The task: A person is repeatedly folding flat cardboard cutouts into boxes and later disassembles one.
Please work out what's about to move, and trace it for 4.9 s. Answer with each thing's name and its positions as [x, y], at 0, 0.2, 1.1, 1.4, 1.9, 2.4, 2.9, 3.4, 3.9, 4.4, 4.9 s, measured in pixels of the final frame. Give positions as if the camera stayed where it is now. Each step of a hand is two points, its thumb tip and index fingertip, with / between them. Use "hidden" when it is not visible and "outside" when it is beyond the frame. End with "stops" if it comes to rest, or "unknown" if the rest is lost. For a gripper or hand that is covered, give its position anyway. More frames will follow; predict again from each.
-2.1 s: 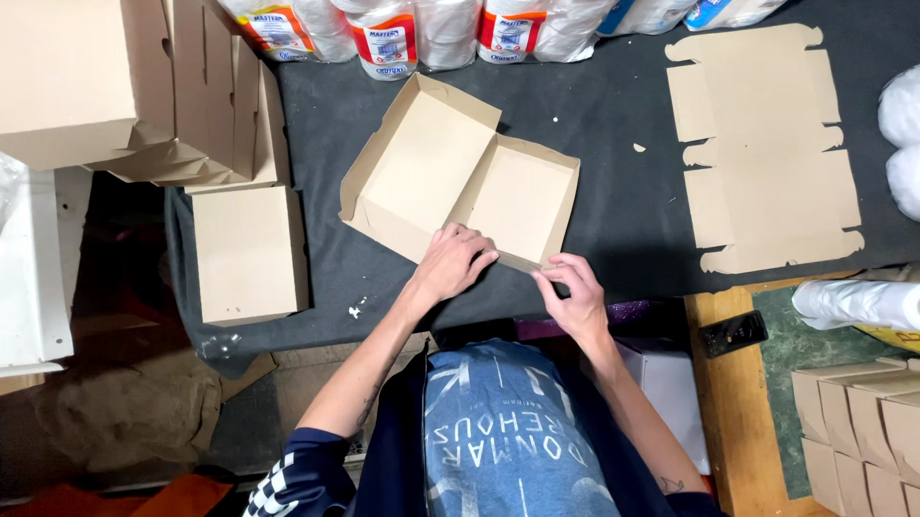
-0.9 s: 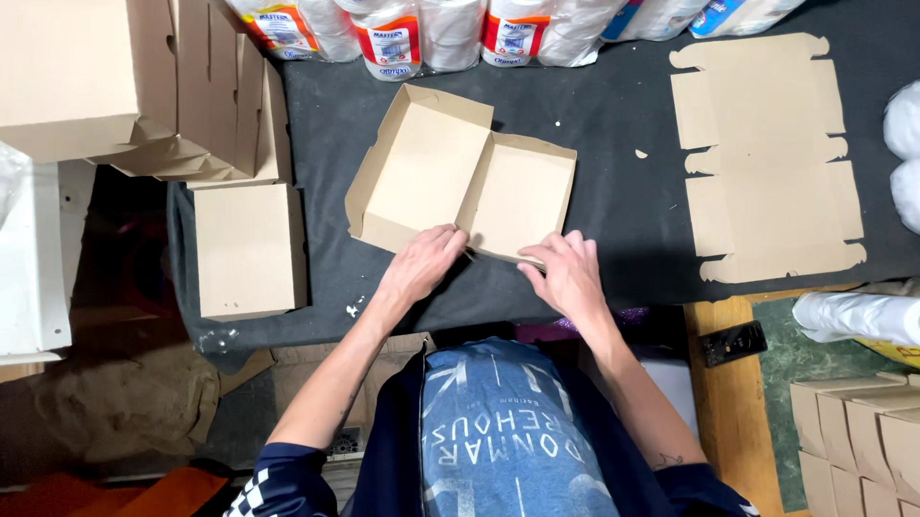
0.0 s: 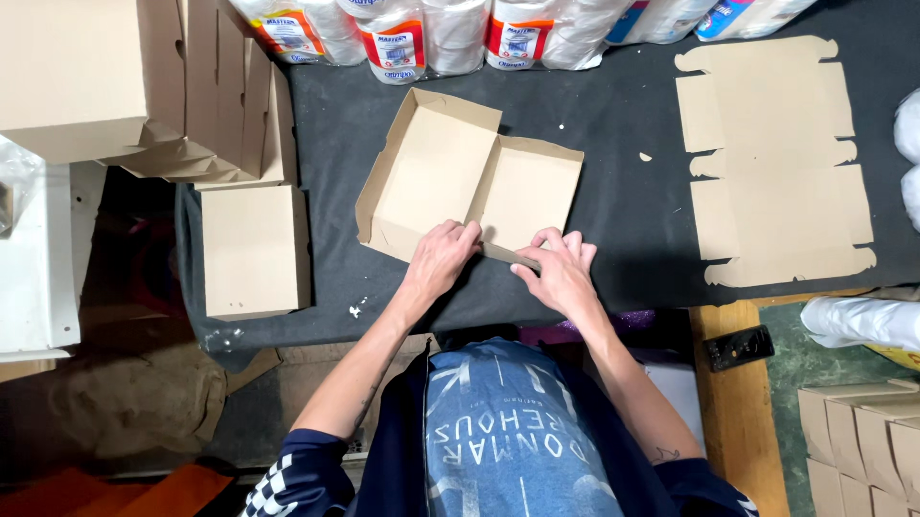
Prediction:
brown cardboard clamshell box: [467, 182] [468, 184] [470, 184] [468, 186] [479, 201] [493, 208] [468, 204] [468, 204] [459, 207] [437, 211] [432, 212]
left hand: [479, 248]/[469, 245] [479, 248]/[468, 245] [487, 251]/[488, 248] [486, 253]/[493, 242] [472, 309]/[468, 257] [416, 286]/[418, 276] [402, 285]/[405, 283] [425, 268]/[420, 269] [437, 281]/[415, 244] [426, 269]/[415, 227] [416, 281]/[413, 236]
right hand: [514, 269]/[516, 261] [509, 267]/[511, 261] [508, 263]/[510, 261] [505, 266]/[509, 264] [526, 266]/[529, 261] [473, 310]/[454, 278] [466, 260]/[460, 263] [456, 263]/[448, 265] [496, 269]/[493, 260] [433, 273]/[429, 231] [419, 276]/[412, 235]

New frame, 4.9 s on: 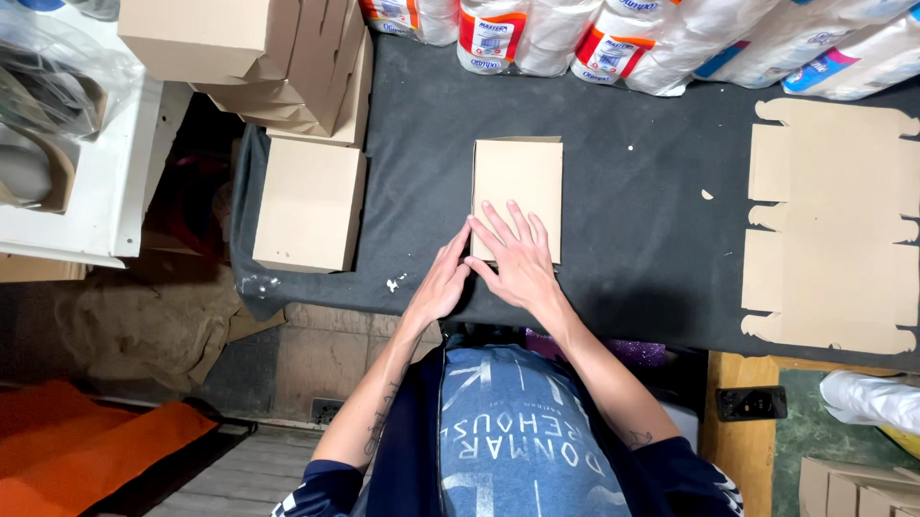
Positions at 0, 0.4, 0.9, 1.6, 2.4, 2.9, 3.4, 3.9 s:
brown cardboard clamshell box: [517, 198] [515, 198] [317, 198] [360, 197] [399, 197] stops
brown cardboard box cutout: [834, 225] [834, 225] [834, 225] [851, 226] [865, 233] [917, 160] [874, 249] [838, 241]
left hand: [463, 266]/[468, 221] [497, 266]/[467, 226] [352, 275]/[384, 264] [355, 242]/[349, 234] [465, 291]/[470, 290] [494, 289]/[498, 291] [504, 302]/[509, 303] [508, 304]/[511, 303]
right hand: [467, 261]/[468, 220] [512, 247]/[547, 210] [483, 287]/[484, 248] [762, 312]/[813, 329] outside [865, 233]/[875, 251] [891, 356]/[910, 366] [851, 364]/[849, 354]

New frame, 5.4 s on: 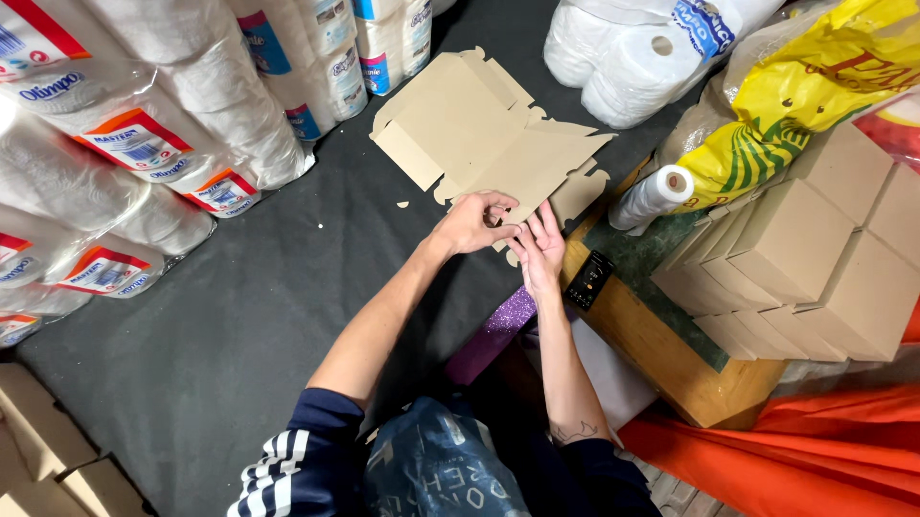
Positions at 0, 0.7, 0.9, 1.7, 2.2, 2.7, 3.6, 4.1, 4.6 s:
brown cardboard box cutout: [489, 144] [489, 142] [489, 142] [179, 183] [145, 371] [172, 400] [204, 386] [236, 359] [231, 364]
brown cardboard box cutout: [517, 180] [519, 176] [522, 181] [431, 175] [423, 195] [420, 198] [438, 193] stops
left hand: [519, 233]/[516, 206] [513, 222]/[518, 213] [512, 173]/[510, 177] [60, 265]/[54, 258] outside outside [161, 507]/[155, 516] [250, 437]/[227, 433] [357, 413]/[339, 385]
right hand: [520, 225]/[545, 196] [524, 223]/[553, 198] [535, 223]/[565, 214] [374, 244]/[375, 199] [363, 243]/[337, 234] [359, 242]/[347, 230] [325, 326]/[324, 294] [377, 323]/[366, 275] [381, 376]/[375, 368]

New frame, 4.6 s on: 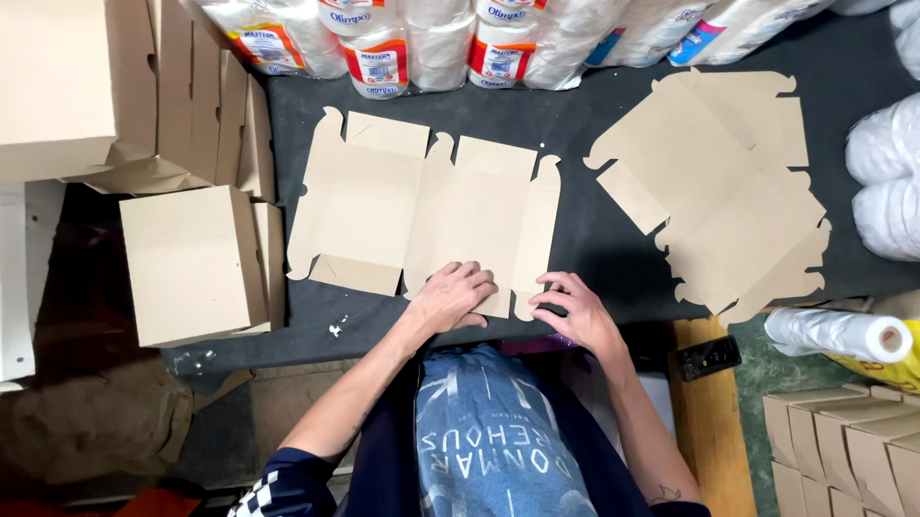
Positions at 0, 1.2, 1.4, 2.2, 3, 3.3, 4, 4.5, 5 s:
brown cardboard box cutout: [424, 215] [451, 219] [449, 217] [449, 209] [453, 198] [455, 198] [468, 221] [457, 217] [468, 215]
left hand: [485, 325]/[487, 294] [423, 315]/[427, 285] [423, 294]/[425, 287] [453, 286]/[449, 284] [471, 284]/[483, 271] [470, 293]/[483, 278] [369, 321]/[368, 294] [373, 290]/[376, 288] [387, 292]/[383, 288]
right hand: [532, 314]/[532, 304] [542, 283]/[543, 274] [486, 307]/[477, 284] [502, 289]/[497, 278] [483, 291]/[481, 263] [486, 298]/[486, 243] [427, 318]/[425, 304] [424, 286]/[420, 285] [427, 284]/[421, 286]

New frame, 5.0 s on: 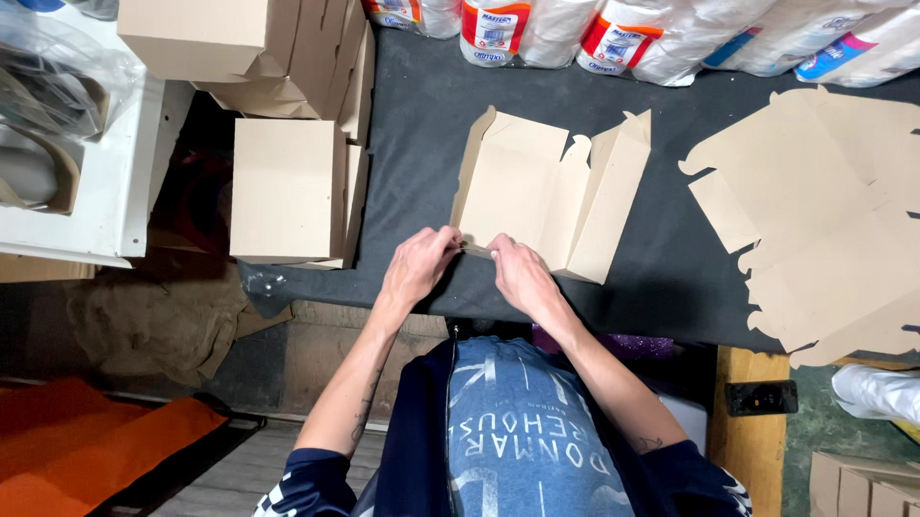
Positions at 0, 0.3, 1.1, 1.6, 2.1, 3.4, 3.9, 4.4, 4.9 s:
brown cardboard box cutout: [553, 192] [558, 193] [541, 191] [540, 189] [559, 178] [583, 198] [595, 201] [595, 201] [605, 201]
left hand: [456, 253]/[454, 248] [467, 260]/[467, 242] [516, 297]/[516, 290] [476, 316]/[516, 268] [557, 277]/[551, 265] [490, 264]/[505, 237] [483, 236]/[495, 212] [529, 228]/[505, 219] [545, 233]/[512, 228]
right hand: [497, 253]/[489, 254] [494, 265]/[483, 250] [582, 269]/[595, 248] [650, 236]/[637, 228] [596, 299]/[589, 290] [571, 306]/[589, 256] [565, 264]/[561, 268] [562, 265]/[564, 268] [574, 265]/[571, 272]

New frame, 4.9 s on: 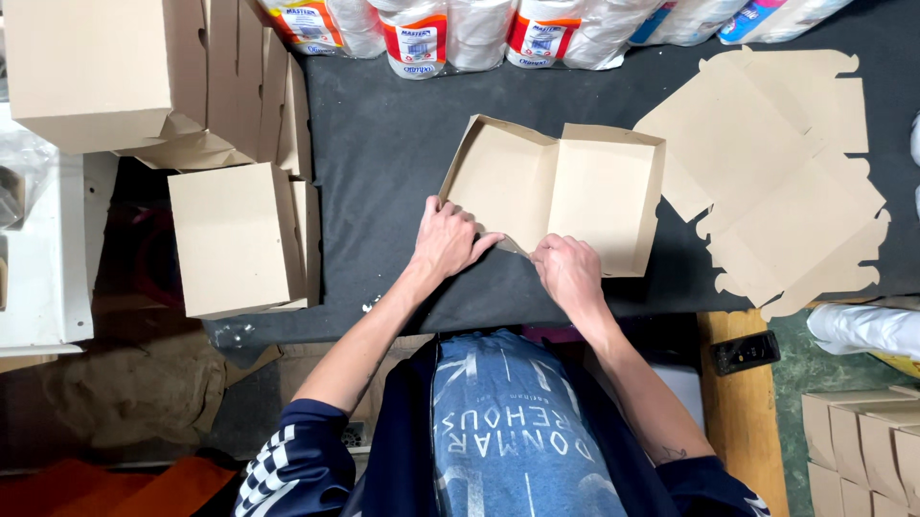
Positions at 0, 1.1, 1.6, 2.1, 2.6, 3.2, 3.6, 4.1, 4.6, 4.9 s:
brown cardboard box cutout: [555, 194] [549, 180] [538, 182] [542, 180] [540, 187] [481, 186] [479, 191] stops
left hand: [501, 237]/[469, 236] [441, 280]/[467, 225] [447, 243]/[436, 245] [458, 243]/[461, 232] [448, 245]/[443, 245] [471, 270]/[471, 263] [443, 254]/[441, 238] [479, 277]/[463, 228] [455, 268]/[451, 235] [475, 239]/[463, 230]
right hand: [537, 261]/[536, 268] [526, 239]/[523, 241] [488, 243]/[494, 252] [495, 244]/[494, 260] [624, 208]/[672, 179] [464, 252]/[463, 195] [446, 266]/[446, 215] [498, 262]/[466, 231] [483, 281]/[455, 239] [498, 228]/[518, 184]

